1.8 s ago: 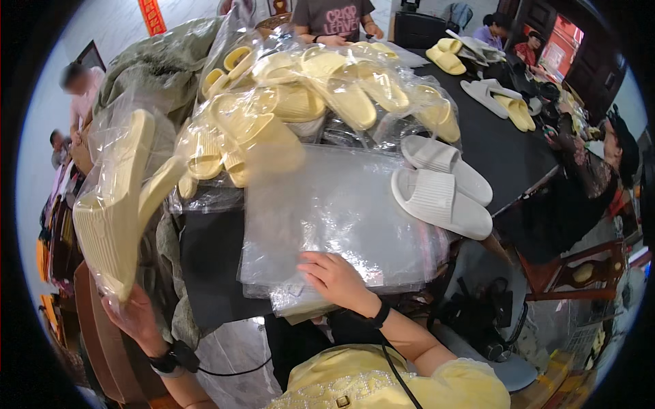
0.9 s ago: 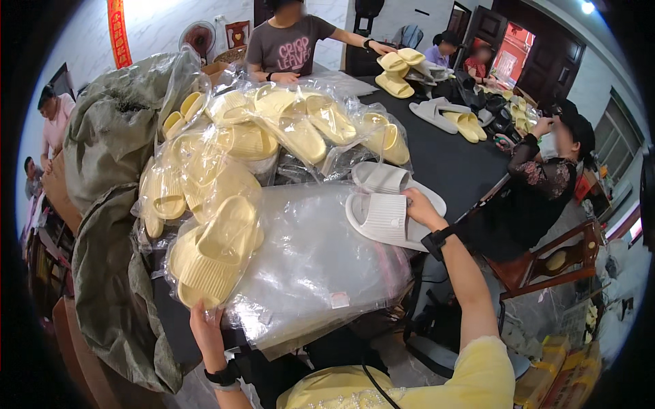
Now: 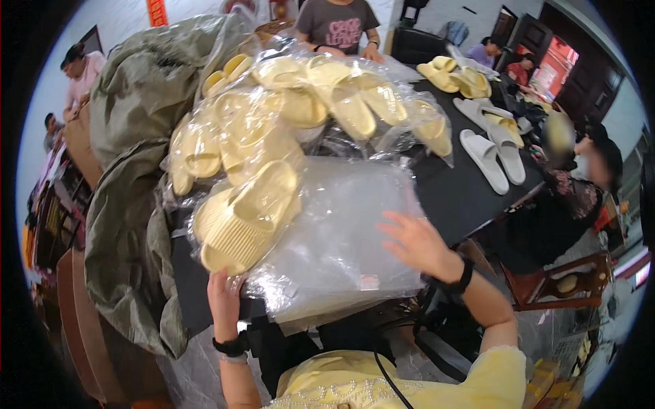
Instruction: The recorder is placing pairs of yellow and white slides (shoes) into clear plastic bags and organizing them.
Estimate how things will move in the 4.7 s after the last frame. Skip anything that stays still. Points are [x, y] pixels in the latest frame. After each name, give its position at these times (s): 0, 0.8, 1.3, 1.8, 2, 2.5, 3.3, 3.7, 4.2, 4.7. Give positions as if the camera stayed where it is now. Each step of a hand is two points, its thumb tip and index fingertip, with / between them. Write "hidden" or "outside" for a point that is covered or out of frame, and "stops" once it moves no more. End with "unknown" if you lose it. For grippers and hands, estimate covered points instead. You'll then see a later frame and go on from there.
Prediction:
pair of yellow slides: [246, 218] [183, 188] [184, 195] stops
clear plastic bag: [249, 210] [179, 180] [188, 183] stops
stack of clear plastic bags: [343, 235] [321, 236] [327, 237] [339, 239] [344, 243] [346, 247] [350, 244] [343, 282] [354, 273] [353, 244]
left hand: [223, 272]/[228, 266] [199, 249]/[202, 231] [252, 260]/[234, 253] [274, 292]/[259, 292] [289, 309]/[271, 304] [283, 311]/[261, 298] [285, 296]/[280, 286] [283, 340]/[282, 329] [260, 310]/[264, 294] [242, 282]/[245, 274]
right hand: [389, 245]/[383, 226] [385, 267]/[381, 239] [381, 311]/[377, 309] [348, 314]/[341, 311] [362, 312]/[357, 306] [354, 304]/[354, 308] [452, 236]/[456, 232] [448, 264]/[434, 270] [416, 267]/[417, 272] [426, 248]/[423, 247]

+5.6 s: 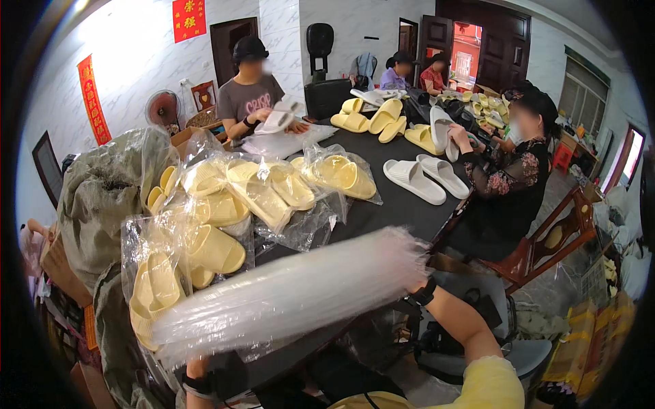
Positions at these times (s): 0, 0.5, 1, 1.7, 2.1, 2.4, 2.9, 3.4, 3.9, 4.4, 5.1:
stack of clear plastic bags: [292, 294] [321, 340] [305, 306] stops
left hand: [209, 332]/[206, 326] [249, 374]/[255, 371] [252, 340]/[244, 332] [252, 356]/[230, 338] [251, 358]/[225, 340] [276, 358]/[260, 344] [281, 354]/[268, 342] [270, 351]/[264, 342] [271, 341]/[264, 341] [264, 351]/[262, 349] [258, 337]/[256, 335]
right hand: [351, 259]/[343, 244] [382, 305]/[380, 308] [353, 263]/[350, 258] [369, 306]/[359, 290] [362, 304]/[354, 294] [345, 392]/[334, 388] [328, 383]/[323, 383] [370, 389]/[363, 395] [333, 398]/[310, 381] [322, 408]/[315, 404] outside

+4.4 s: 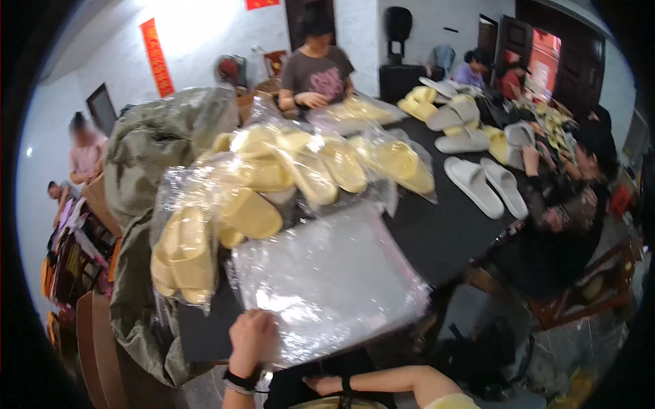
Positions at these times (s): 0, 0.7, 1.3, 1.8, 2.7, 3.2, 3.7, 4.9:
pair of yellow slides: [184, 254] [184, 254] [184, 254] [188, 244] [306, 296] [310, 291] stops
clear plastic bag: [186, 239] [186, 239] [186, 239] [187, 233] [321, 290] [322, 289] [333, 284] [332, 286]
left hand: [271, 322]/[269, 320] [270, 307]/[270, 304] [194, 306]/[193, 302] [184, 280]/[191, 284] [248, 326]/[241, 310] [281, 335]/[257, 307] [290, 337]/[262, 309] [302, 339]/[268, 308]
right hand: [310, 391]/[305, 385] [278, 408]/[275, 407] [363, 354]/[351, 349] [371, 328]/[359, 325] [362, 234]/[351, 221] [390, 221]/[392, 223] [380, 202]/[370, 210] [405, 259]/[395, 260]

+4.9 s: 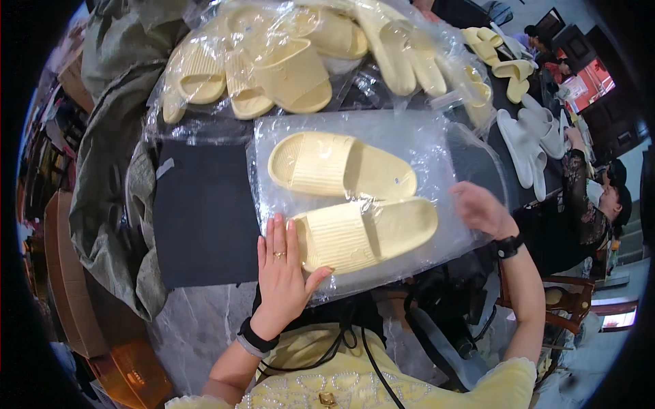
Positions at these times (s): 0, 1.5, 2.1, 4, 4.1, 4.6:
pair of yellow slides: [352, 200] [459, 233] [458, 190] [445, 208] [444, 199] [495, 167]
clear plastic bag: [374, 202] [331, 194] [359, 188] stops
left hand: [328, 268]/[287, 222] [319, 257]/[293, 218] [329, 255]/[292, 216] [310, 251]/[286, 215] [311, 250]/[288, 213] [316, 248]/[291, 210]
right hand: [465, 198]/[449, 194] [479, 242]/[479, 220] [465, 184]/[467, 176] [428, 201]/[431, 198] [439, 195]/[441, 192] [512, 165]/[512, 162]

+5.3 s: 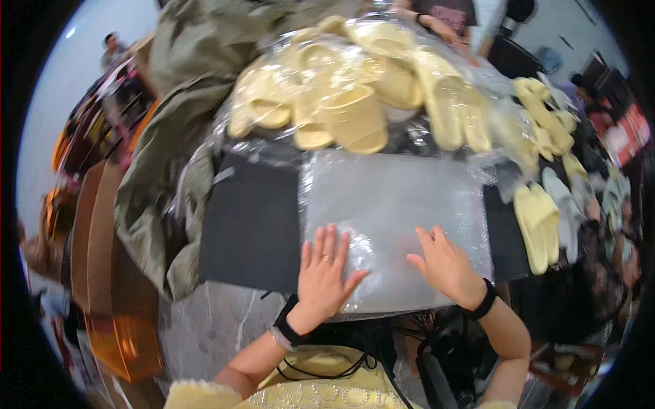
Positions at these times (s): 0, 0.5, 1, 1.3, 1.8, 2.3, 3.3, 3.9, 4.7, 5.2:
pair of yellow slides: [340, 115] [340, 115] [340, 115] [333, 109] [332, 24] [367, 233] [386, 228] stops
clear plastic bag: [342, 110] [342, 110] [342, 110] [333, 105] [340, 26] [380, 237] [401, 233] [399, 241] [404, 240] [404, 229]
left hand: [362, 274]/[342, 236] [342, 264]/[325, 228] [304, 164]/[312, 160] [348, 130]/[342, 130] [311, 12]/[308, 8] [287, 223]/[331, 161] [317, 287]/[346, 256] [305, 287]/[294, 282] [303, 280]/[292, 269] [350, 280]/[320, 239]
right hand: [414, 260]/[420, 235] [406, 267]/[413, 249] [413, 267]/[419, 251] [412, 267]/[419, 249] [410, 262]/[417, 246] [402, 266]/[413, 248] [435, 274]/[438, 262] [497, 236]/[486, 250] [485, 250]/[483, 249] [472, 204]/[469, 185]

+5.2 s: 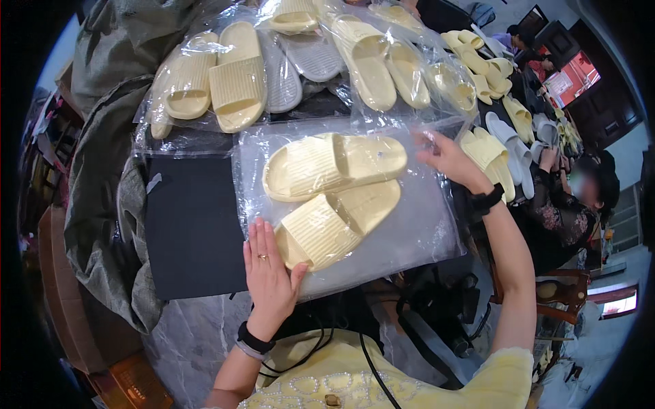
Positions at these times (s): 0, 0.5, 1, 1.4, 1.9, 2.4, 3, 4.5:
pair of yellow slides: [333, 197] [333, 197] [333, 197] [335, 201] [381, 181] [476, 220] [436, 197] [462, 167]
clear plastic bag: [350, 196] [345, 197] [334, 199] [339, 200] [345, 201] [344, 199] stops
right hand: [418, 159]/[411, 140] [391, 179]/[380, 156] [385, 187]/[380, 145] [362, 218]/[346, 174] [401, 173]/[392, 171] [484, 217]/[478, 191] [437, 180]/[444, 166] [466, 158]/[464, 153]

